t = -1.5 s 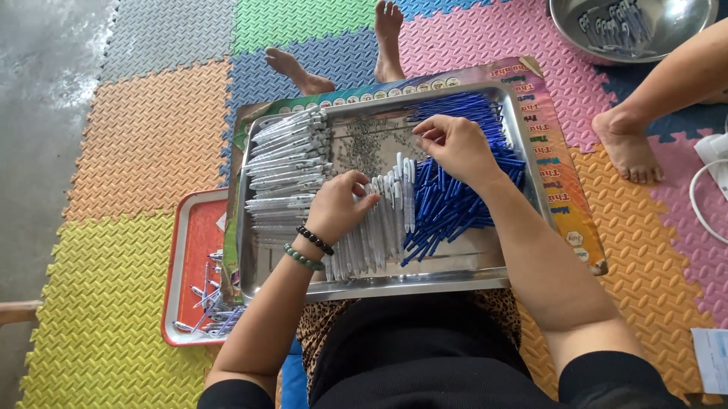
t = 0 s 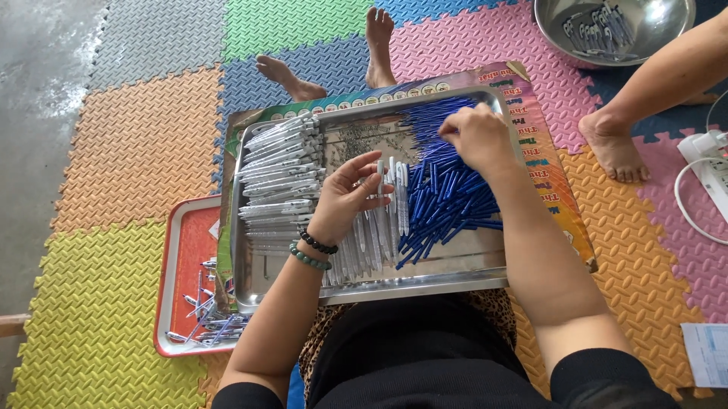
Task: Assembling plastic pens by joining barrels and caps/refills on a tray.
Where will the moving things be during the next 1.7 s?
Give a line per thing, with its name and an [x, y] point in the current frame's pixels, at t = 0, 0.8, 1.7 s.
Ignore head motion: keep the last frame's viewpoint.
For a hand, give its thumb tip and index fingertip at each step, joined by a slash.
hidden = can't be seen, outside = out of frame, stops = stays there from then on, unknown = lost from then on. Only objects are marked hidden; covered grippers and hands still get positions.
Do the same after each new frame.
left hand: [376, 174]/[377, 153] [373, 173]/[377, 156] [380, 180]/[387, 165]
right hand: [444, 136]/[444, 133] [406, 140]/[406, 139] [408, 142]/[405, 143]

